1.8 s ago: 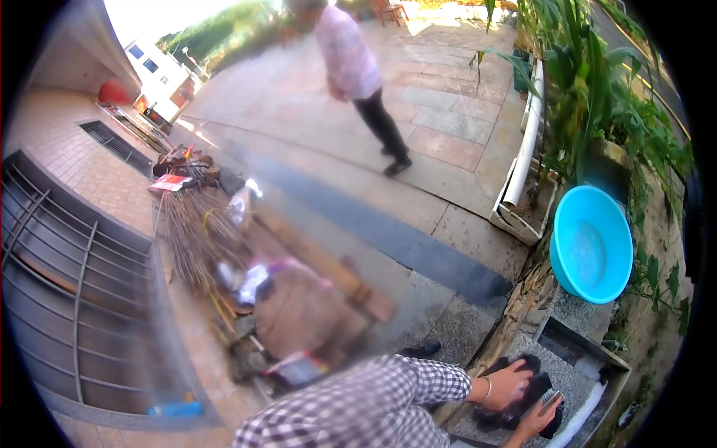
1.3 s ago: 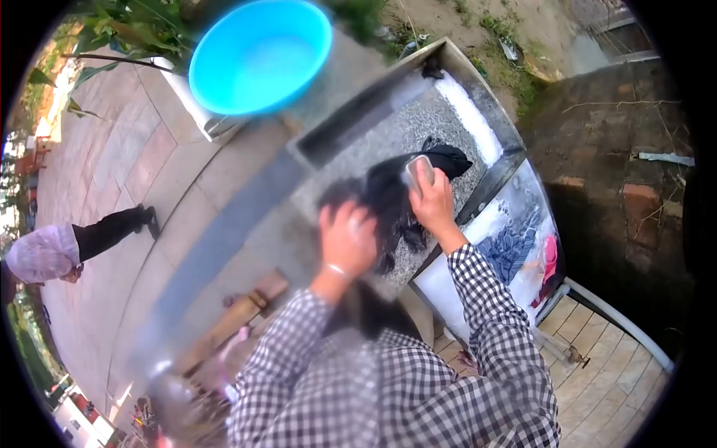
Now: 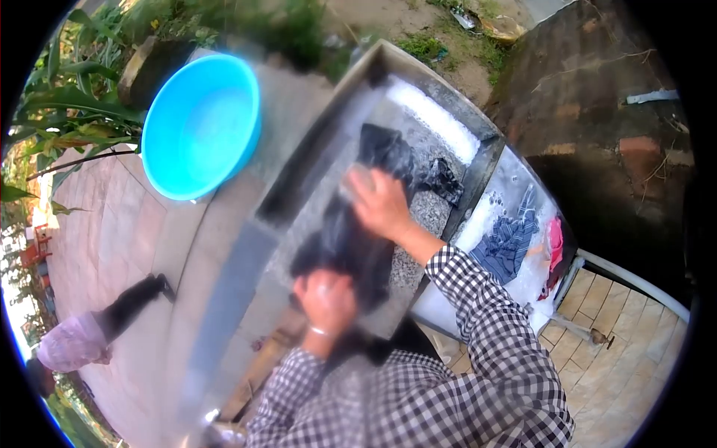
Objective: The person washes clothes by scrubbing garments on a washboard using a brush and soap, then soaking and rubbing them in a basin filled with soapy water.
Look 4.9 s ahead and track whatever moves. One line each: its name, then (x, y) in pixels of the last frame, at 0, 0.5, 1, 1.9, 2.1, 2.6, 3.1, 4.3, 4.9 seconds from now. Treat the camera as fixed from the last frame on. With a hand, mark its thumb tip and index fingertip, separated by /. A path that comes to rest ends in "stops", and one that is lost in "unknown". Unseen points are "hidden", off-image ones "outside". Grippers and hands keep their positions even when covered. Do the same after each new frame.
black garment: (353, 230) (356, 222) (357, 223) (353, 220) (356, 226) (357, 229) (365, 205) (356, 227) (355, 208)
scrubbing brush: (357, 183) (381, 144) (437, 180) (348, 247) (410, 165) (373, 183) (351, 240) (368, 146) (346, 241)
right hand: (358, 200)/(353, 172) (380, 163)/(381, 136) (434, 177)/(449, 152) (362, 255)/(355, 225) (407, 169)/(419, 145) (381, 195)/(383, 163) (365, 249)/(356, 221) (372, 165)/(373, 135) (364, 234)/(355, 205)

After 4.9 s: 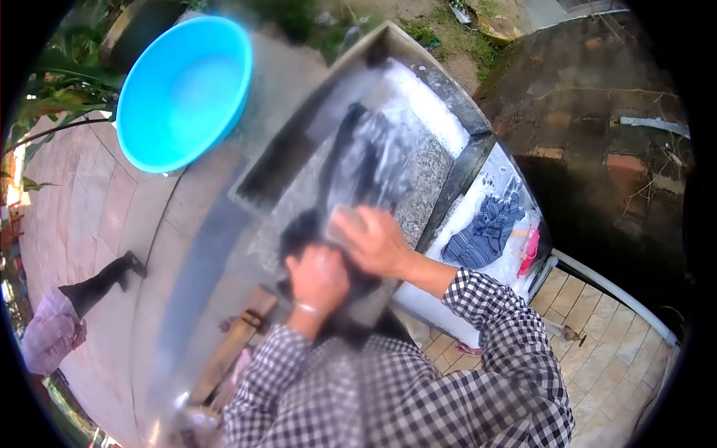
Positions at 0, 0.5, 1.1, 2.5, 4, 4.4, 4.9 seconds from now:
black garment: (347, 190) (343, 215) (349, 198) (351, 197) (430, 256) (481, 266) (463, 241)
scrubbing brush: (343, 226) (376, 164) (409, 120) (456, 140) stops
blue striped garment: (485, 232) (485, 232) (485, 232) (513, 304) (517, 319) stops
left hand: (338, 260)/(334, 263) (338, 260)/(337, 259) (334, 256)/(332, 257) (344, 254)/(337, 248) (478, 281)/(482, 266) (486, 291)/(502, 278) (448, 255)/(463, 245)
right hand: (354, 219)/(348, 187) (376, 179)/(376, 150) (402, 126)/(412, 112) (538, 325)/(543, 323) (477, 296)/(478, 290) (492, 310)/(510, 298) (472, 289)/(477, 269)

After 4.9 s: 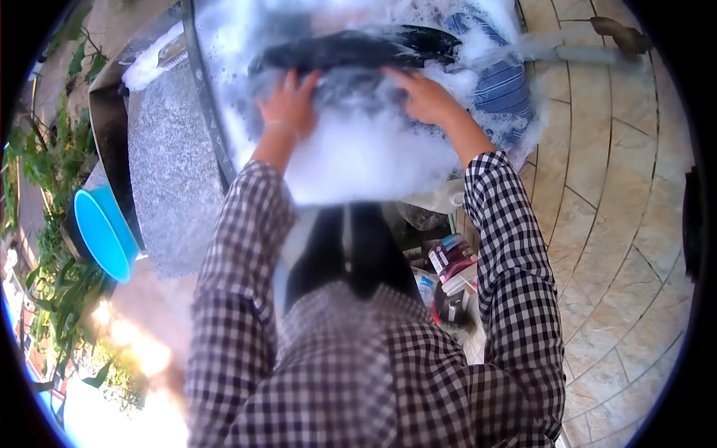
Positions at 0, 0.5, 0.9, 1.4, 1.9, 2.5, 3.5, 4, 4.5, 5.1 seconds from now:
black garment: (353, 62) (367, 79) (369, 62) (323, 57) (321, 49) (375, 77) (305, 43) outside (277, 21) (278, 45)
left hand: (302, 108)/(315, 75) (287, 119)/(290, 111) (216, 34)/(218, 26) (350, 175)/(347, 144) (369, 111)/(377, 69) (326, 123)/(316, 114) (319, 102)/(319, 89) unknown
right hand: (407, 103)/(384, 73) (451, 93)/(441, 80) (513, 57)/(505, 31) (459, 151)/(463, 127) (410, 117)/(405, 84) (453, 66)/(446, 58) (405, 76)/(404, 65) unknown

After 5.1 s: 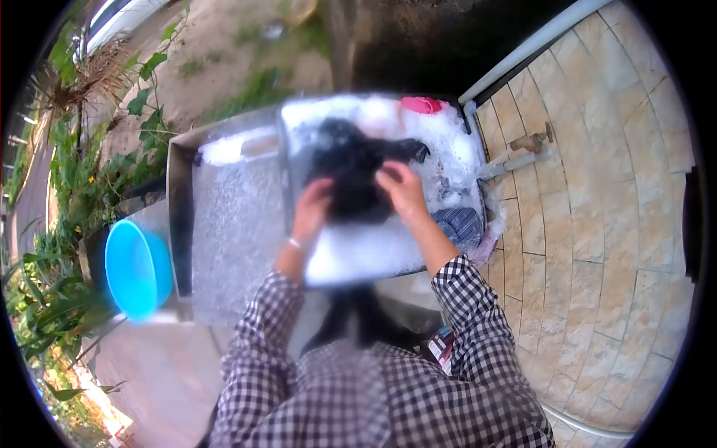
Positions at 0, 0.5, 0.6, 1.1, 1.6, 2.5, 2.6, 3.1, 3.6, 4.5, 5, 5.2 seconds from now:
black garment: (356, 174) (369, 166) (369, 168) (210, 150) (165, 218) (169, 208) (186, 246) (217, 255) (212, 248) (214, 246) (205, 248) (202, 258)
scrubbing brush: (259, 147) (259, 147) (259, 147) (259, 147) (259, 147) (259, 147) (259, 147) (259, 147) (248, 148) (228, 223) (219, 271) (234, 183)
left hand: (325, 199)/(329, 184) (381, 229)/(374, 214) (366, 211)/(366, 205) (68, 54)/outside (25, 282)/(29, 263) (169, 306)/(172, 295) (171, 304)/(177, 294) (207, 309)/(200, 303) (202, 306)/(199, 301) (212, 311)/(199, 301) (217, 327)/(208, 314) (219, 326)/(209, 313)
right hand: (380, 171)/(383, 163) (358, 187)/(365, 165) (358, 184)/(363, 159) (351, 215)/(373, 166) (343, 143)/(341, 131) (146, 235)/(129, 218) (181, 295)/(159, 287) (343, 176)/(343, 180) (242, 164)/(241, 155) (342, 165)/(352, 146) (223, 274)/(204, 260) (224, 205)/(220, 190)

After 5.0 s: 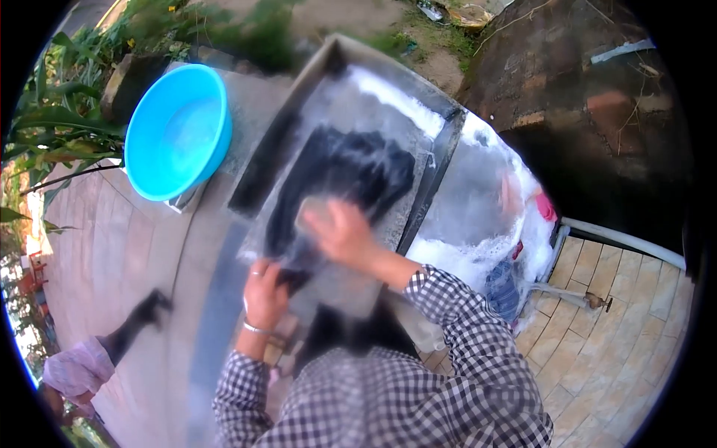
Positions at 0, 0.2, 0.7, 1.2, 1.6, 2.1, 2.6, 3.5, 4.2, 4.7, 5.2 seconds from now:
black garment: (336, 190) (325, 198) (322, 197) (333, 178) (321, 186) (324, 175) (319, 178) (323, 177) (321, 188) (333, 188) (412, 158)
scrubbing brush: (315, 215) (379, 135) (338, 146) (304, 198) (341, 182) (319, 220) (298, 235) (322, 227) (400, 131) (388, 128) hidden
left hand: (284, 280)/(284, 262) (286, 279)/(286, 261) (287, 285)/(287, 261) (287, 284)/(286, 260) (290, 282)/(289, 258) (293, 284)/(287, 260) (293, 277)/(286, 259) (294, 277)/(285, 259) (290, 274)/(284, 258) (288, 276)/(285, 256) (380, 148)/(382, 143)
right hand: (329, 227)/(322, 201) (364, 151)/(368, 133) (338, 155)/(339, 134) (314, 186)/(305, 162) (341, 181)/(337, 155) (319, 224)/(306, 197) (297, 212)/(278, 187) (320, 222)/(301, 198) (384, 148)/(386, 126) (394, 141)/(407, 119) (477, 200)/(491, 191)

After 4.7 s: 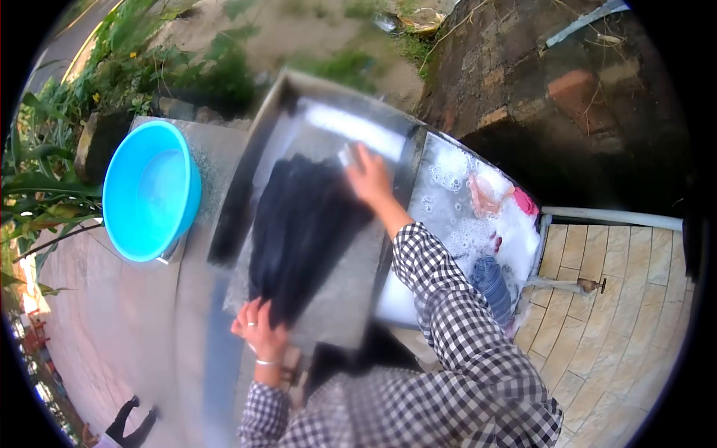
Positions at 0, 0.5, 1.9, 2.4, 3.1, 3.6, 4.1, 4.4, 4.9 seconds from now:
black garment: (303, 230) (365, 200) (305, 251) (309, 240) (307, 247) (295, 250) (294, 286) (280, 313) (253, 380)
scrubbing brush: (351, 157) hidden (366, 189) (363, 107) (296, 311) (304, 275) (333, 170) (331, 182) hidden
left hand: (274, 320)/(267, 303) (329, 198)/(334, 188) (310, 346)/(281, 326) (284, 335)/(277, 321) (284, 339)/(278, 327) (284, 336)/(279, 323) (289, 325)/(281, 314) (295, 337)/(278, 310) (274, 386)/(251, 336)
right hand: (356, 171)/(365, 146) (452, 210)/(464, 198) (359, 188)/(367, 161) (359, 104)/(358, 85) (312, 276)/(294, 254) (317, 284)/(296, 263) (333, 179)/(327, 156) (326, 194)/(322, 173) (286, 302)/(277, 288)

